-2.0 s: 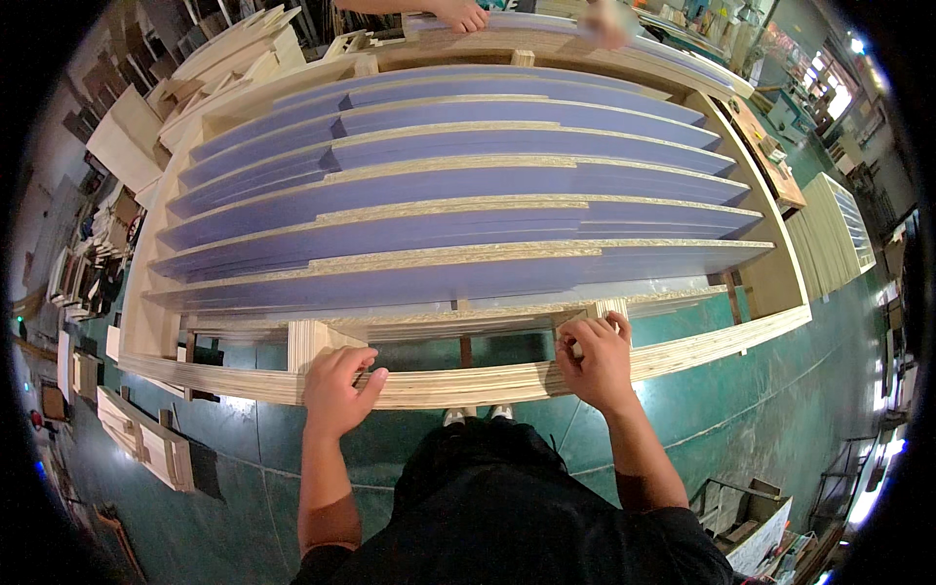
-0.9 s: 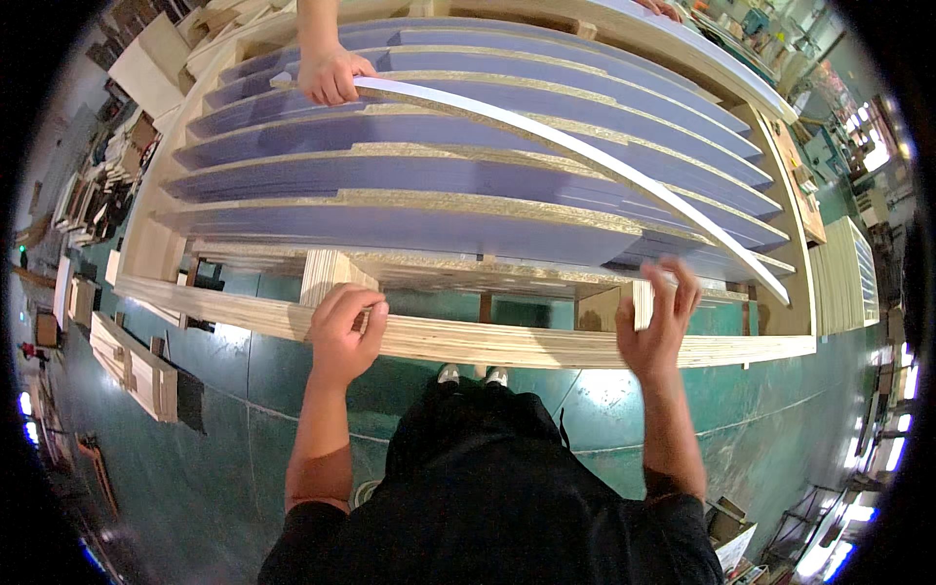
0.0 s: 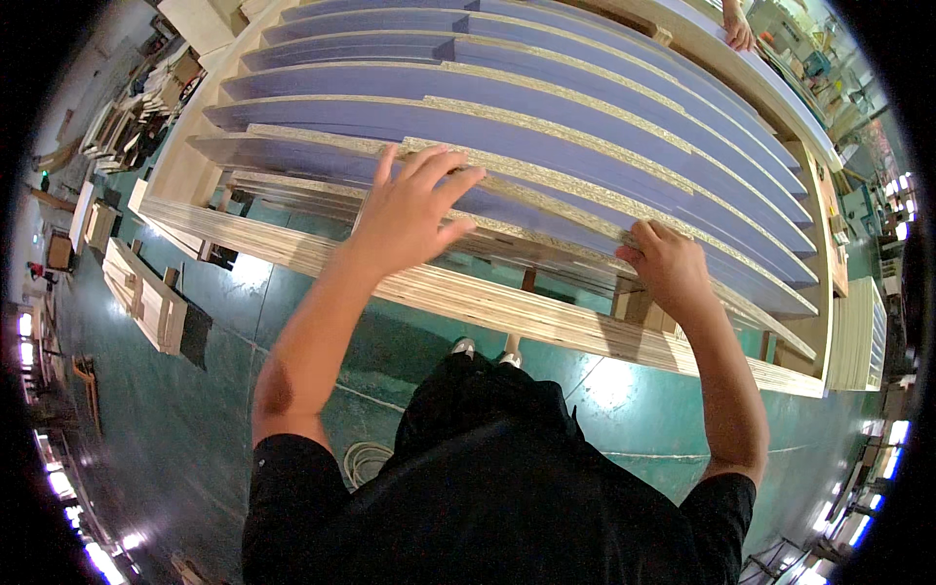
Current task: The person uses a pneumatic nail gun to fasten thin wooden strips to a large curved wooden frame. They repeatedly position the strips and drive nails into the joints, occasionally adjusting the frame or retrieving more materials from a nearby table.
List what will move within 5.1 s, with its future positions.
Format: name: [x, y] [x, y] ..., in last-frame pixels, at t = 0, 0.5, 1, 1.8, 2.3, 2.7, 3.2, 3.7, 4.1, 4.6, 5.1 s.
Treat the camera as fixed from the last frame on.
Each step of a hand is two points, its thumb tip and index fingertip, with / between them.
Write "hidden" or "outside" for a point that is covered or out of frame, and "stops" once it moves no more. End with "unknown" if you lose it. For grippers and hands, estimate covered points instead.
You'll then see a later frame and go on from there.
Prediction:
shorter purple-faced chipboard strip: [534, 200] [514, 209] [488, 213] [506, 225] [520, 231] [511, 237] [508, 236] [524, 244] stops
left hand: [469, 215]/[474, 175] [452, 206]/[449, 193] [447, 214]/[446, 199] [419, 224]/[406, 197] [463, 233]/[467, 211] [458, 232]/[461, 212] [475, 212]/[459, 200] [471, 189]/[459, 186] [471, 191]/[462, 188] [466, 270]/[466, 245] [469, 285]/[465, 271]
right hand: [622, 250]/[642, 241] [602, 250]/[619, 237] [592, 255]/[608, 246] [549, 249]/[566, 234] [554, 255]/[559, 233] [546, 260]/[552, 238] [549, 264]/[554, 233] [583, 247]/[601, 236] [585, 246]/[600, 239] [625, 291]/[640, 255] [667, 298]/[680, 276]

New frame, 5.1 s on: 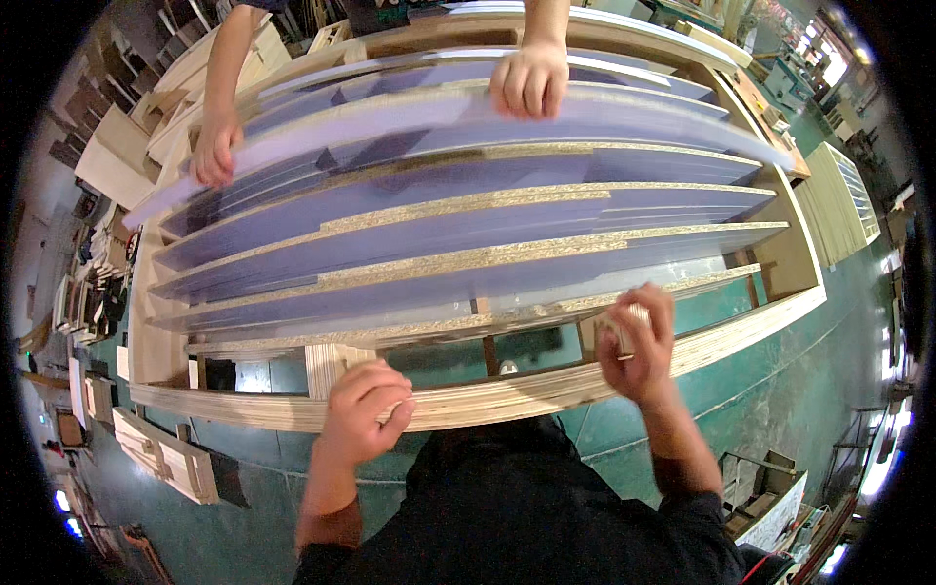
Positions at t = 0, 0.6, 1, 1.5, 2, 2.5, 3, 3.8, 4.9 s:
long purple-faced chipboard strip: [446, 108] [446, 108] [439, 256] [446, 254] [473, 247] [426, 255] [478, 235] stops
left hand: [414, 402]/[405, 392] [419, 316]/[409, 302] [431, 314]/[424, 312] [437, 315]/[428, 306] [392, 283]/[387, 247] [384, 284]/[378, 248] [419, 272]/[419, 245] [474, 395]/[471, 391] [458, 346]/[448, 351]
right hand: [608, 329]/[611, 307] [617, 246]/[611, 216] [667, 241]/[668, 222] [646, 252]/[646, 236] [605, 253]/[606, 232] [531, 263]/[506, 230] [563, 252]/[541, 220] [575, 477]/[583, 471] [600, 584]/outside

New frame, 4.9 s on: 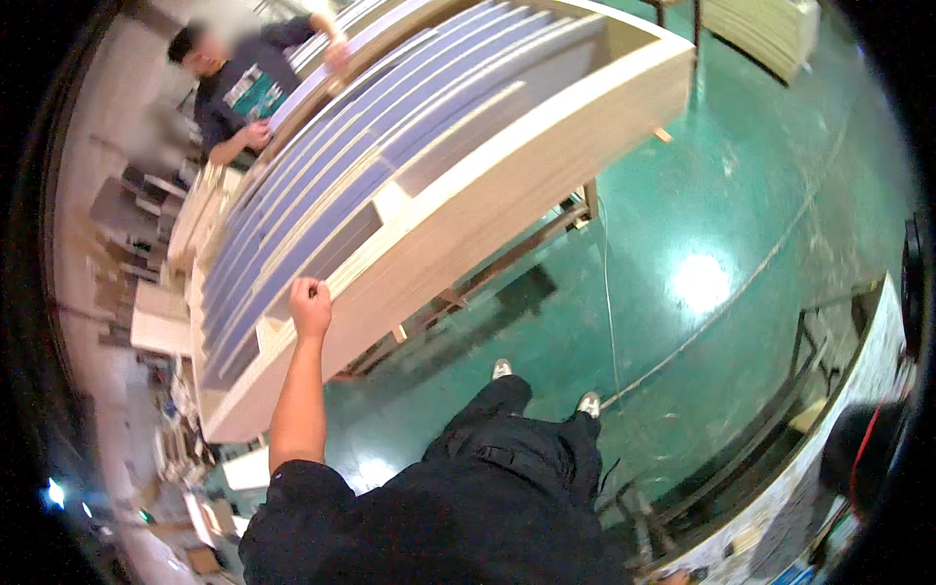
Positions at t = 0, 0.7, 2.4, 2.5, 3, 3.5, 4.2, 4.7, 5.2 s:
shorter purple-faced chipboard strip: [369, 193] [369, 193] [353, 288] [356, 284] [407, 266] [415, 271] stops
yellow pneumatic nail gun: hidden [479, 290] [265, 291] [282, 265] [413, 156] [394, 162] [400, 156] [404, 152] [409, 153]
left hand: [322, 286]/[318, 292] [270, 332]/[266, 327] [263, 341]/[261, 334] [261, 339]/[261, 334] [337, 257]/[341, 235] [355, 238]/[361, 220] [357, 236]/[364, 216] [356, 239]/[363, 220] [358, 246]/[363, 222]
right hand: [685, 519]/[690, 521] [476, 335]/[483, 309] [262, 298]/[268, 288] [281, 274]/[283, 261] [424, 154]/[407, 146] [403, 159]/[393, 158] [406, 152]/[399, 148] [414, 146]/[398, 141] [422, 151]/[404, 148]

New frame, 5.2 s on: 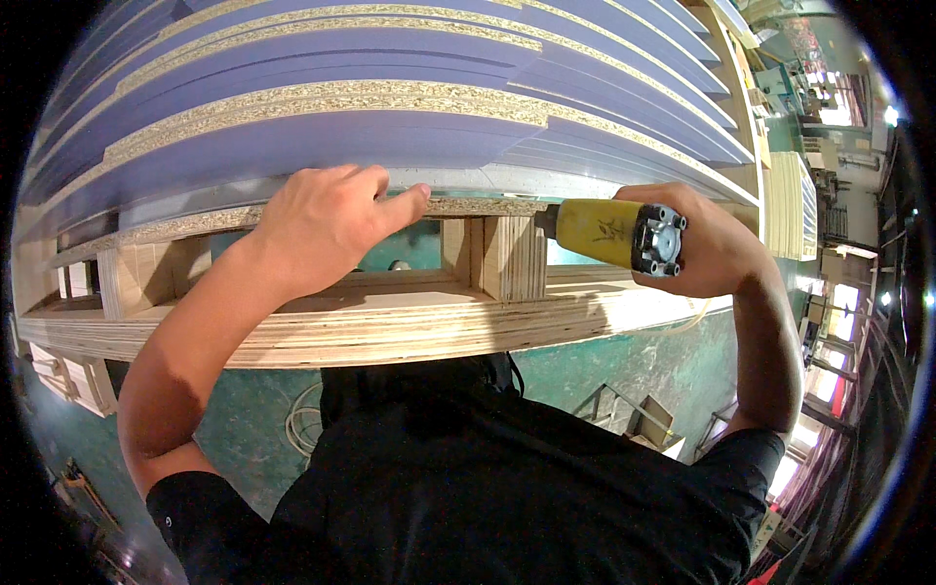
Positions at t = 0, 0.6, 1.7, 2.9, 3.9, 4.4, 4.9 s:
shorter purple-faced chipboard strip: [380, 208] [379, 209] [355, 187] [368, 193] [364, 190] [365, 188] [316, 200]
yellow pneumatic nail gun: [611, 234] [604, 233] [635, 370] [599, 226] [597, 220] [638, 279] [498, 453]
left hand: [372, 221]/[414, 192] [385, 214]/[423, 190] [369, 230]/[412, 184] [388, 212]/[404, 188] [392, 201]/[406, 186] [394, 208]/[409, 186] [221, 344]/[239, 312]
right hand: [638, 285]/[609, 206] [630, 272]/[606, 226] [627, 414]/[617, 367] [624, 275]/[588, 196] [625, 272]/[592, 191] [644, 332]/[644, 248] [498, 466]/[488, 454]

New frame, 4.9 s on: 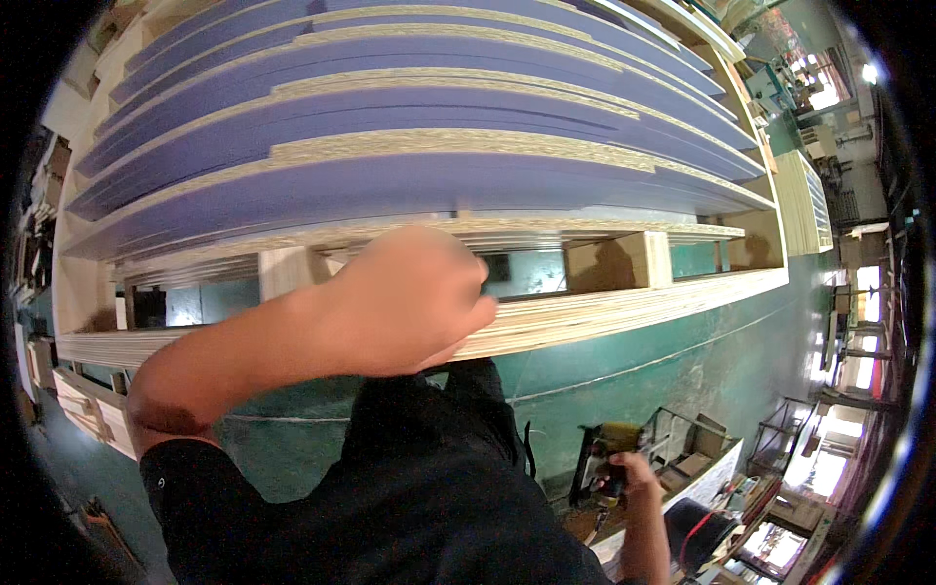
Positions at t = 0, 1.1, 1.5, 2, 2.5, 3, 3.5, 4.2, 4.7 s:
yellow pneumatic nail gun: [610, 450] [306, 467] [243, 453] [159, 453] [34, 318] [41, 288] [43, 322] [41, 319] [47, 312]
left hand: [440, 341]/[468, 307] [66, 246]/[70, 240] [69, 231]/[71, 229] [68, 241]/[67, 241] [69, 249]/[71, 253] [69, 251]/[72, 260] [84, 254]/[87, 264] [95, 257]/[101, 265] [69, 242]/[70, 248]
right hand: [613, 461]/[600, 454] [326, 507]/[328, 511] [233, 457]/[243, 453] [149, 453]/[159, 452] [29, 329]/[40, 310] [32, 304]/[42, 286] [37, 334]/[46, 319] [36, 330]/[44, 316] [39, 326]/[53, 305]

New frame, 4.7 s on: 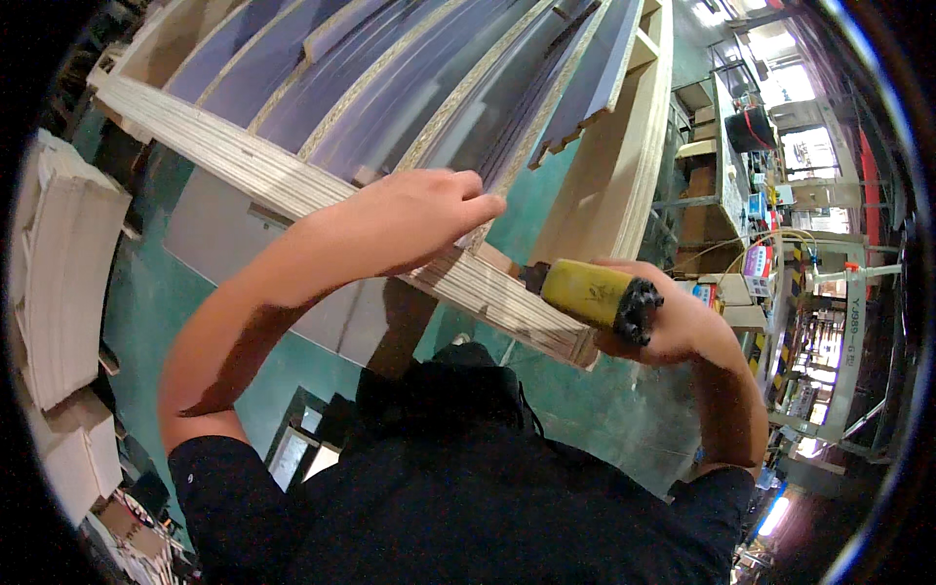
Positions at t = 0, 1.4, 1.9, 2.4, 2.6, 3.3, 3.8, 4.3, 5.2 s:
yellow pneumatic nail gun: [591, 295] [549, 266] [550, 214] [462, 190] [461, 192] [467, 194] [488, 161] [378, 127] [363, 124]
left hand: [450, 234]/[487, 210] [433, 289]/[487, 220] [355, 253]/[403, 169] [366, 246]/[401, 182] [359, 247]/[399, 182] [359, 249]/[404, 181] [331, 237]/[354, 149] [311, 220]/[329, 141] [312, 212]/[323, 149]
right hand: [596, 355]/[574, 283] [560, 322]/[530, 269] [548, 284]/[529, 213] [469, 256]/[443, 195] [464, 256]/[441, 194] [467, 256]/[447, 202] [496, 236]/[480, 182] [390, 196]/[369, 152] [372, 184]/[350, 147]

